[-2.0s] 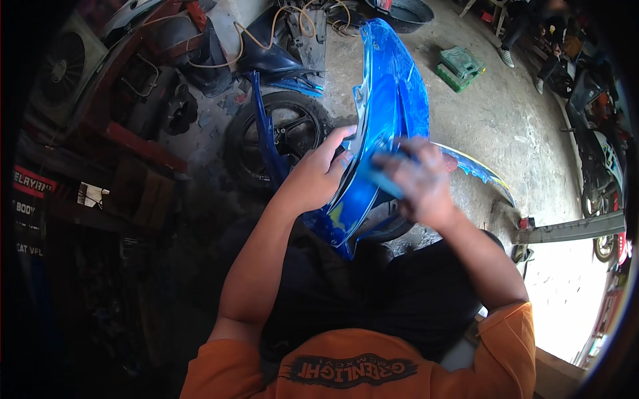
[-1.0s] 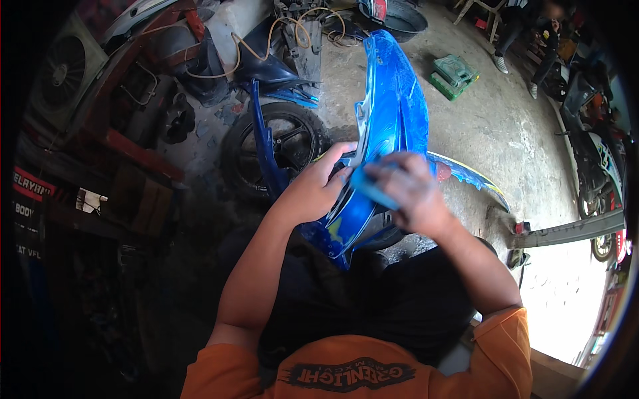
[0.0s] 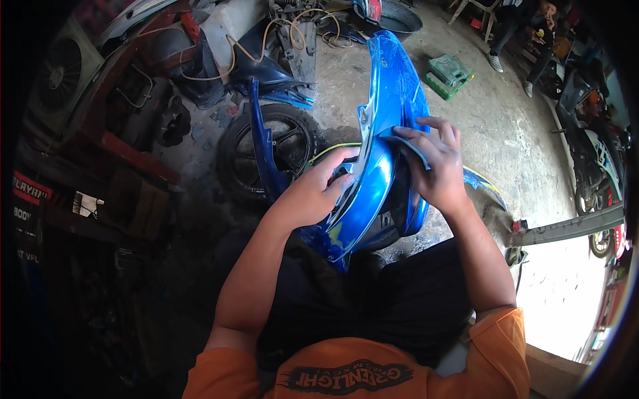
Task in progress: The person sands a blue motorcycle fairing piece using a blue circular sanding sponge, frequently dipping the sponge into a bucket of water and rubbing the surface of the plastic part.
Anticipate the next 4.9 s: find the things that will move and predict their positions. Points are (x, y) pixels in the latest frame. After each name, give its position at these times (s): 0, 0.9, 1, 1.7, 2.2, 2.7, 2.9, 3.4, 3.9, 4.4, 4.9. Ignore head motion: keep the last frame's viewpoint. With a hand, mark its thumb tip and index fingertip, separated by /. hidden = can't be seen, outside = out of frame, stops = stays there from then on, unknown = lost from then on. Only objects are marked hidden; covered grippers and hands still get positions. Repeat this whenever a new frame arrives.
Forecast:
blue circular sanding sponge: (407, 147) (408, 145) (367, 177) (377, 175) (358, 195) (392, 166) (367, 195) (364, 196) (365, 196) (388, 170) (358, 209)
left hand: (350, 179)/(354, 152) (348, 178)/(353, 150) (347, 181)/(352, 154) (346, 179)/(352, 150) (341, 178)/(347, 150) (342, 175)/(347, 148) stops
right hand: (407, 156)/(398, 134) (412, 158)/(399, 134) (393, 187)/(374, 163) (393, 187)/(374, 171) (387, 203)/(379, 192) (397, 186)/(387, 170) (388, 199)/(367, 184) (388, 211)/(377, 200) (389, 210)/(370, 190) (403, 190)/(391, 168) (380, 220)/(371, 208)

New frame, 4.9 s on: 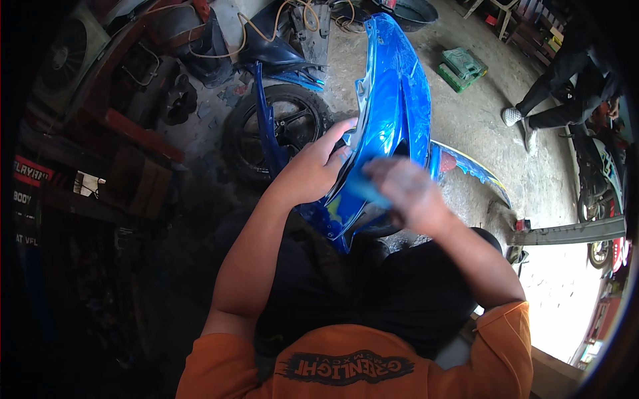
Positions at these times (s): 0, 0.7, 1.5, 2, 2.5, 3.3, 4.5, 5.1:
blue circular sanding sponge: (366, 187) (394, 156) (360, 197) (383, 162) (391, 160) (356, 187) (379, 163) (376, 163)
right hand: (388, 200)/(380, 186) (407, 177)/(395, 148) (391, 207)/(375, 192) (404, 183)/(393, 159) (409, 178)/(390, 155) (386, 201)/(368, 184) (400, 182)/(390, 163) (395, 182)/(386, 165)

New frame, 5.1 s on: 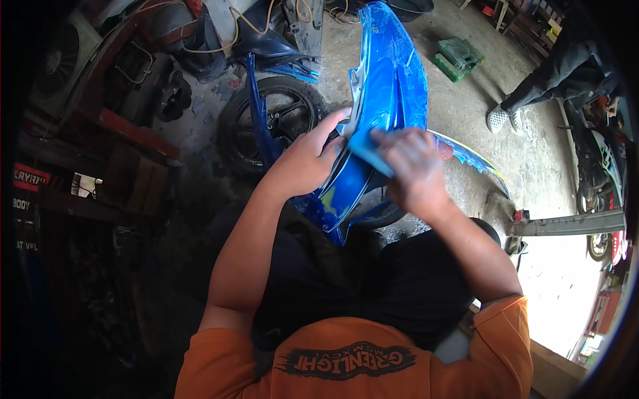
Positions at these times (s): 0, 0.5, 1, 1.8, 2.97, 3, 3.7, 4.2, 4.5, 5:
blue motorcycle fairing: (378, 118) (377, 105) (380, 115) (391, 95) (389, 108) (389, 106) (378, 131) (375, 120) (372, 133) (381, 121)
blue circular sanding sponge: (368, 152) (385, 123) (354, 153) (384, 121) (357, 142) (358, 141) (399, 114) (378, 139) (398, 130) (353, 163)
left hand: (339, 140)/(344, 113) (339, 142)/(344, 115) (337, 144)/(346, 113) (343, 147)/(350, 118) (346, 149)/(355, 119) (346, 147)/(355, 116) (345, 148)/(351, 120) (341, 145)/(345, 115) (340, 143)/(345, 115) (340, 149)/(346, 121)
right hand: (389, 171)/(379, 154) (398, 150)/(389, 131) (384, 164)/(368, 142) (395, 141)/(388, 116) (388, 151)/(378, 127) (381, 158)/(368, 136) (405, 133)/(396, 108) (396, 146)/(384, 129) (406, 143)/(388, 123) (387, 173)/(365, 154)

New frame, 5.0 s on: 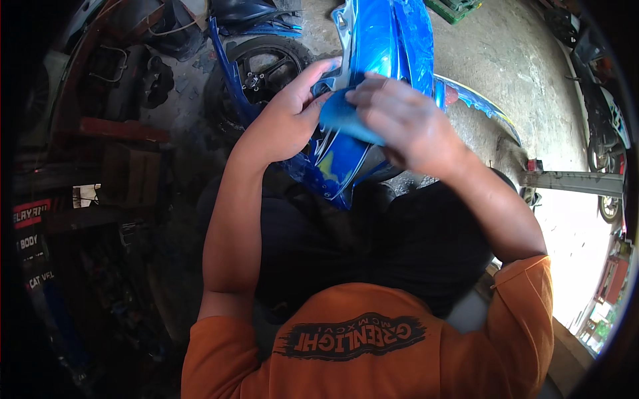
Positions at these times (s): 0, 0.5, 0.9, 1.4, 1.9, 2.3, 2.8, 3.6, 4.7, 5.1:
blue motorcycle fairing: (373, 66) (370, 54) (369, 55) (375, 58) (374, 51) (374, 60) (373, 48) (374, 63) (379, 48) (376, 62)
blue circular sanding sponge: (345, 117) (355, 100) (375, 74) (346, 111) (375, 77) (339, 114) (380, 74) (405, 52) (353, 89) (399, 47)
right hand: (388, 125)/(357, 106) (386, 110)/(364, 93) (396, 91)/(371, 69) (383, 117)/(357, 98) (397, 93)/(374, 72) (374, 125)/(345, 105) (396, 90)/(380, 68) (406, 70)/(391, 38) (384, 105)/(357, 86) (402, 64)/(388, 37)

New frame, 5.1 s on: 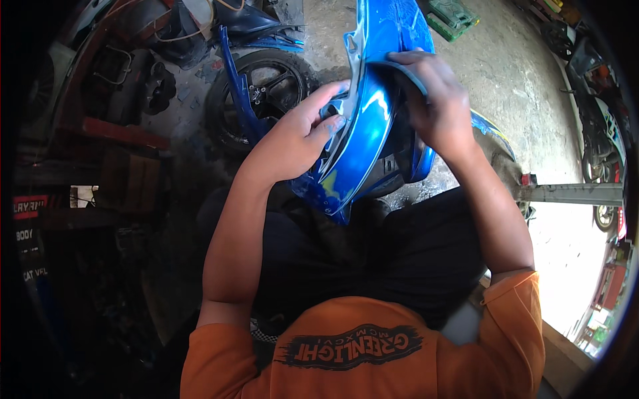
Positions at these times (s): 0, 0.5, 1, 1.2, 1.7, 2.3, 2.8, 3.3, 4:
blue motorcycle fairing: (376, 85) (379, 63) (384, 68) (381, 81) (384, 58) (386, 64) (385, 57) (381, 75) (386, 63)
blue circular sanding sponge: (399, 72) (360, 96) (354, 102) (414, 66) (369, 89) (359, 93) (383, 80) (410, 64) (361, 93)
right hand: (402, 88)/(389, 63) (380, 107)/(362, 88) (376, 123)/(353, 98) (408, 90)/(399, 53) (385, 100)/(369, 84) (379, 115)/(356, 87) (393, 101)/(381, 74) (409, 82)/(397, 53) (378, 108)/(367, 89)

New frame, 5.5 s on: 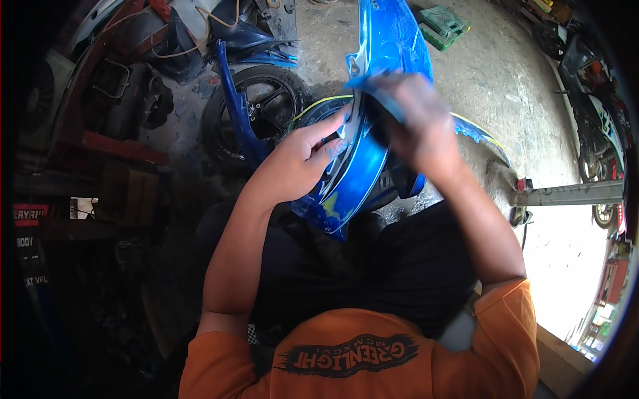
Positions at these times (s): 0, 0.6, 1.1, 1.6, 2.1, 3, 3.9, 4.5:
blue motorcycle fairing: (384, 70) (385, 100) (388, 73) (388, 72) (386, 97) (387, 95) (383, 92) (378, 93)
blue circular sanding sponge: (379, 95) (408, 77) (360, 106) (357, 104) (403, 69) (405, 63) (402, 66) (379, 75)
left hand: (337, 144)/(340, 110) (345, 142)/(354, 105) (340, 143)/(349, 102) (342, 141)/(351, 99) (343, 145)/(351, 106) (344, 144)/(352, 104) (343, 142)/(349, 104) (339, 143)/(345, 105)
right hand: (388, 112)/(376, 89) (402, 89)/(395, 70) (369, 119)/(363, 103) (378, 118)/(366, 101) (409, 87)/(406, 71) (404, 84)/(402, 63) (399, 81)/(399, 61) (390, 93)/(380, 65)

